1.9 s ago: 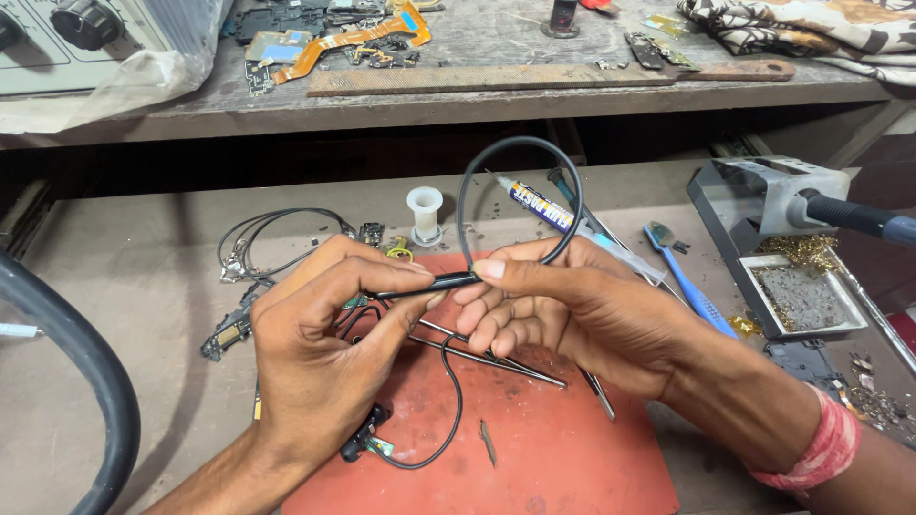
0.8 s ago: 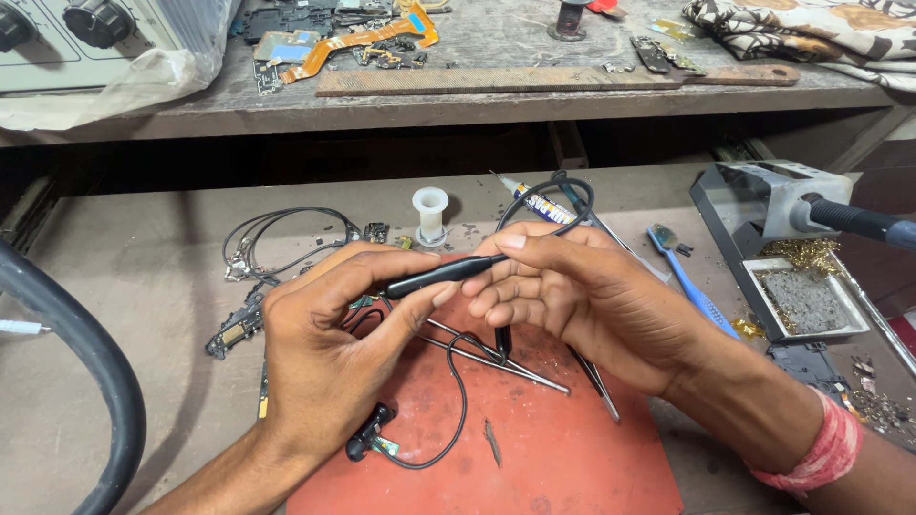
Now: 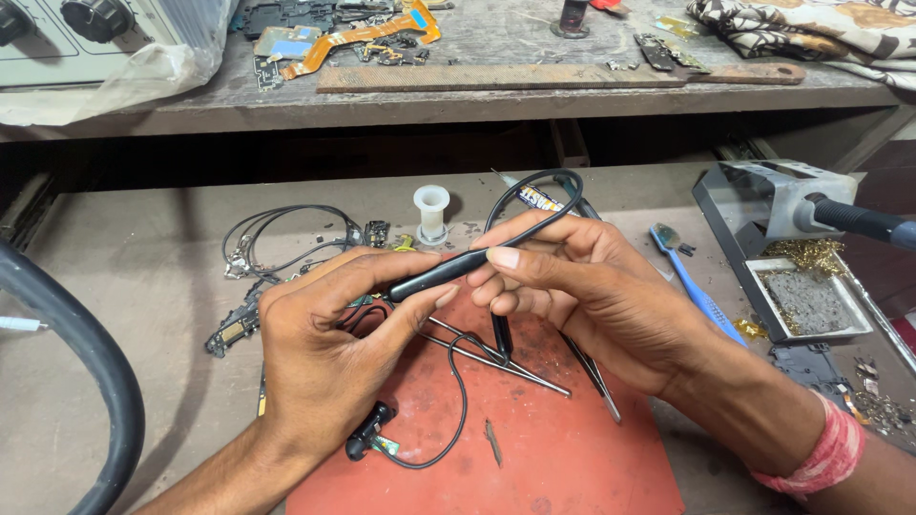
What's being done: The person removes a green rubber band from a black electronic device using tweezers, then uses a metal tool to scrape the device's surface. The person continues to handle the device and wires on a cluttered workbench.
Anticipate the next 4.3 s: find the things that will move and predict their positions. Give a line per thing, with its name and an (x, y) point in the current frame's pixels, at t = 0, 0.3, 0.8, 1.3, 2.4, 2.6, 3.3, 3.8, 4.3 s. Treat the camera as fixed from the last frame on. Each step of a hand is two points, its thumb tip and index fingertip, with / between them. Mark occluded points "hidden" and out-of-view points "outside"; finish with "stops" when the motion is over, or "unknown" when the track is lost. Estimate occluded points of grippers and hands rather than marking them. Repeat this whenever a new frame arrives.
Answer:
black neckband earphones: (438, 275) (438, 277) (435, 275) (440, 281) (448, 281) (450, 280) (446, 258) (443, 260) (447, 267)
black plastic casing cover: (438, 276) (438, 278) (434, 278) (437, 283) (446, 284) (455, 281) (455, 275) (447, 322) (453, 296)
left hand: (437, 292)/(439, 251) (438, 294)/(441, 251) (437, 287)/(433, 259) (437, 294)/(426, 267) (445, 299)/(448, 265) (437, 296)/(443, 276) (422, 274)/(428, 256) (415, 262)/(428, 256) (417, 263)/(433, 260)
right hand: (511, 255)/(484, 251) (509, 255)/(485, 257) (506, 263)/(478, 256) (511, 252)/(485, 252) (494, 287)/(493, 249) (495, 291)/(494, 251) (486, 281)/(485, 238) (489, 296)/(482, 245) (511, 240)/(484, 249)

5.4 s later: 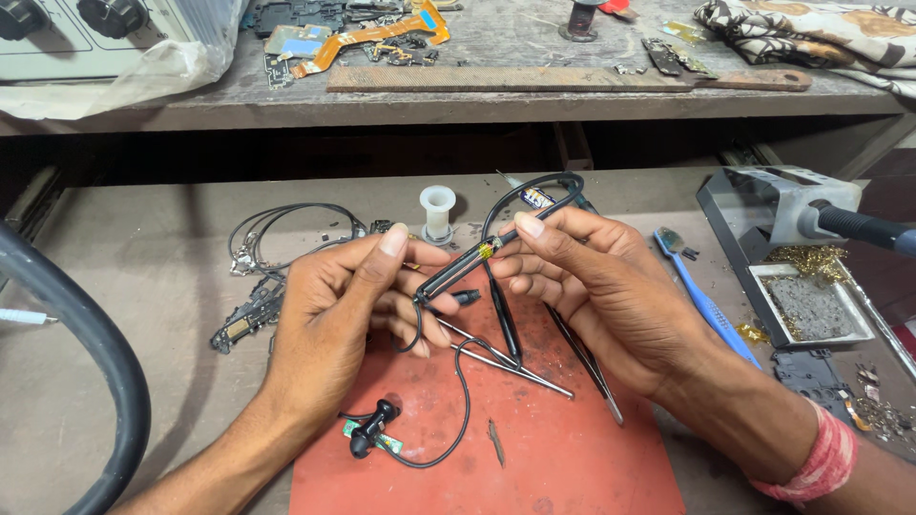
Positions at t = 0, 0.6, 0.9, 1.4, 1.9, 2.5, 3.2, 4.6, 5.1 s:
black neckband earphones: (454, 272) (467, 267) (472, 259) (459, 251) (457, 250) (456, 248) (462, 271) (480, 276) (475, 260)
left hand: (388, 238)/(444, 262) (436, 279)/(459, 260) (434, 276)/(454, 255) (419, 261)/(446, 247) (421, 267)/(444, 246) (415, 258)/(436, 249) (433, 273)/(457, 263) (457, 306)/(469, 259) (436, 287)/(456, 252)
right hand: (536, 224)/(513, 235) (541, 226)/(521, 231) (539, 228)/(524, 231) (535, 228)/(521, 230) (539, 228)/(519, 236) (539, 228)/(524, 234) (542, 223)/(521, 236) (577, 204)/(557, 210) (605, 193)/(613, 171)

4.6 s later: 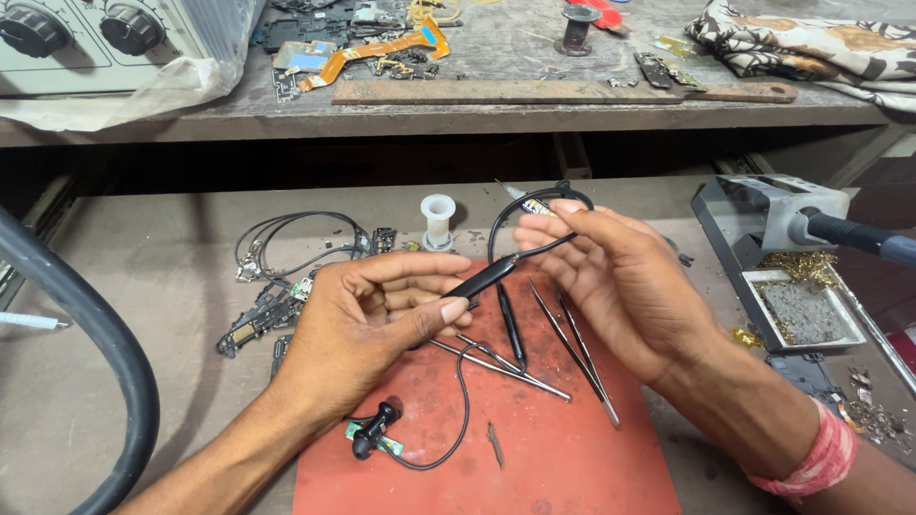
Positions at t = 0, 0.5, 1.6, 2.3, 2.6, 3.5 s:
black neckband earphones: (479, 280) (475, 265) (462, 267) (464, 275) (480, 288) (484, 288)
small battery with yellow tape and wire: (412, 248) hidden hidden hidden hidden (387, 269)
left hand: (457, 310)/(469, 264) (436, 292)/(456, 257) (411, 260)/(445, 242) (417, 268)/(456, 247) (438, 284)/(477, 269) (413, 270)/(417, 253)
right hand: (575, 209)/(556, 215) (602, 199)/(610, 177) (518, 263)/(493, 255) (502, 276)/(482, 284) (505, 271)/(487, 283) (514, 259)/(497, 267)

